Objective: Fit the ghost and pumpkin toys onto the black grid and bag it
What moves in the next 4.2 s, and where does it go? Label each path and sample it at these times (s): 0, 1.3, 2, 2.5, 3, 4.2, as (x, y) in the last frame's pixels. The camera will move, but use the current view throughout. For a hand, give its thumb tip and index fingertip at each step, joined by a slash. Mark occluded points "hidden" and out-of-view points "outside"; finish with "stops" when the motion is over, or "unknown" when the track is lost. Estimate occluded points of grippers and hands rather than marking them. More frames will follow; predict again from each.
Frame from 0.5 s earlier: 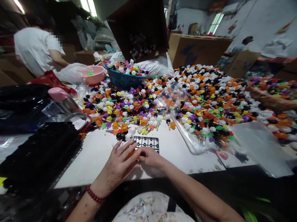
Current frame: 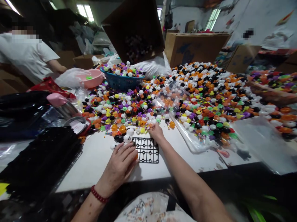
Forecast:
white ghost toy with orange collar: (151, 125) hidden (143, 139) (146, 148) (130, 141) hidden
left hand: (134, 159)/(139, 153) (134, 159)/(140, 152) (131, 159)/(136, 149) (123, 161)/(127, 150) (127, 159)/(131, 145) (134, 157)/(139, 150)

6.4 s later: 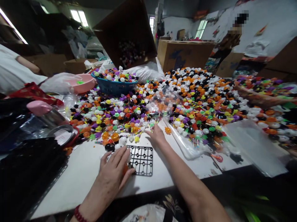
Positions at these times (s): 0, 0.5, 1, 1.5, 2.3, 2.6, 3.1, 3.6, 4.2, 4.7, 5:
orange pumpkin toy: (129, 167) (128, 169) (128, 171) hidden hidden hidden (124, 169) (121, 169) stops
white ghost toy with green collar: (152, 125) (143, 144) (131, 154) (130, 153) (129, 152) (129, 154) (128, 157) (125, 159) stops
white ghost toy with yellow collar: hidden hidden hidden hidden (167, 123) (150, 135) (145, 141) (138, 141) (137, 143) (138, 142) (134, 144)
left hand: (130, 166)/(132, 152) (128, 165)/(132, 152) (127, 162)/(131, 148) (130, 162)/(131, 148) (127, 161)/(129, 148) (128, 160)/(130, 148) (123, 159)/(128, 146) (118, 153)/(121, 147) (126, 148)/(126, 148) (128, 145)/(130, 147) (128, 146)/(129, 149)
right hand: (145, 133)/(150, 130) (149, 142)/(148, 142) (128, 146)/(130, 149) (130, 146)/(127, 152) (172, 129)/(169, 128) (150, 139)/(147, 141) (137, 150)/(138, 148) (133, 153)/(134, 151) (133, 154)/(135, 151) (134, 152)/(134, 150) (131, 153)/(130, 151)

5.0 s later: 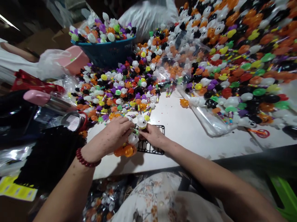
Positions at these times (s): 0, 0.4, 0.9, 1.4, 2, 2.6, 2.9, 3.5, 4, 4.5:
black plastic grid: (147, 142) (146, 142) (145, 143) (145, 143) (144, 144) (142, 146) (143, 145) (137, 138) (139, 137) (141, 146)
white ghost toy with yellow collar: (142, 122) (140, 124) (138, 127) (137, 128) (136, 132) (133, 133) (132, 133) (130, 141) stops
left hand: (132, 129)/(134, 130) (131, 130)/(134, 130) (132, 128)/(134, 130) (131, 131)/(132, 132) (134, 140)/(141, 128) (121, 138)/(125, 131) (133, 147)/(128, 143) (151, 176)/(156, 165) (159, 152)/(159, 141) (154, 179)/(158, 165)
right hand: (139, 132)/(138, 130) (141, 133)/(138, 131) (140, 133)/(138, 131) (139, 134)/(137, 132) (139, 136)/(134, 135) (140, 137)/(136, 136) (139, 137)/(137, 134) (149, 132)/(146, 126) (217, 111)/(219, 110) (175, 122)/(169, 120)

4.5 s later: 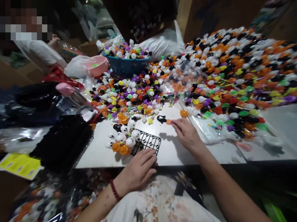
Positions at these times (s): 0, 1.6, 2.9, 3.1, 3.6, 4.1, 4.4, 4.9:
black plastic grid: (142, 143) (140, 143) (142, 144) (142, 144) (141, 147) (138, 148) stops
white ghost toy: hidden (194, 112) (174, 120) (173, 120) (149, 121) (140, 125) (137, 126) (137, 126)
left hand: (152, 169)/(157, 157) (132, 133)/(138, 125) (158, 127)/(161, 124) (154, 118)/(158, 116) (138, 126)/(138, 127) (135, 129)/(135, 133) stops
right hand: (174, 124)/(170, 122) (197, 116)/(194, 116) (168, 127)/(167, 127) (167, 128)/(166, 128) (144, 130)/(143, 130) (140, 133)/(138, 131) (138, 133)/(137, 131) (136, 133)/(135, 132)

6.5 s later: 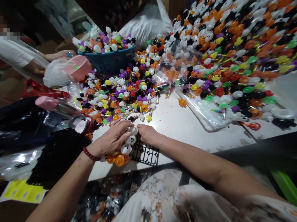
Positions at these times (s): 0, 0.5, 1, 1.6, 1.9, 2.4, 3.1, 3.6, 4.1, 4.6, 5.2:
black plastic grid: (141, 150) hidden hidden (140, 137) (139, 138) (139, 138) (141, 134) (137, 135) (138, 138) (139, 143) (140, 142)
white ghost toy: (133, 131) (129, 121) stops
white ghost toy with green collar: hidden hidden (229, 102) (158, 133) (150, 140) (151, 139) (138, 142) (136, 144) stops
white toy with multicolored stem: hidden hidden hidden hidden hidden hidden hidden hidden hidden (226, 115) (172, 129)
right hand: (142, 135)/(138, 134) (157, 127)/(156, 120) (221, 112)/(221, 107) (159, 139)/(161, 137) (151, 147)/(153, 146) (147, 146)/(149, 141) (141, 147)/(139, 145) (147, 143)/(145, 137) (239, 121)/(238, 114) (230, 118)/(230, 114) (176, 131)/(174, 125)

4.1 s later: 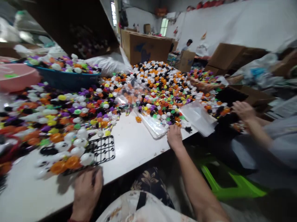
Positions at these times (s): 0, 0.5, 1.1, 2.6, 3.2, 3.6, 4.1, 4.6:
black plastic grid: (91, 154) (90, 155) (91, 154) hidden (91, 152) (91, 155) (94, 154) (95, 149)
white toy with multicolored stem: hidden (163, 127) (127, 139) hidden hidden hidden hidden hidden
white ghost toy with purple collar: hidden hidden hidden hidden (118, 129) (103, 141) (96, 147) (92, 145)
right hand: (170, 130)/(170, 127) (165, 129)/(166, 127) (129, 141)/(128, 137) (155, 111)/(155, 112) (126, 131)/(124, 130) (97, 153)/(98, 153) (98, 157)/(94, 156) (97, 157)/(93, 155)

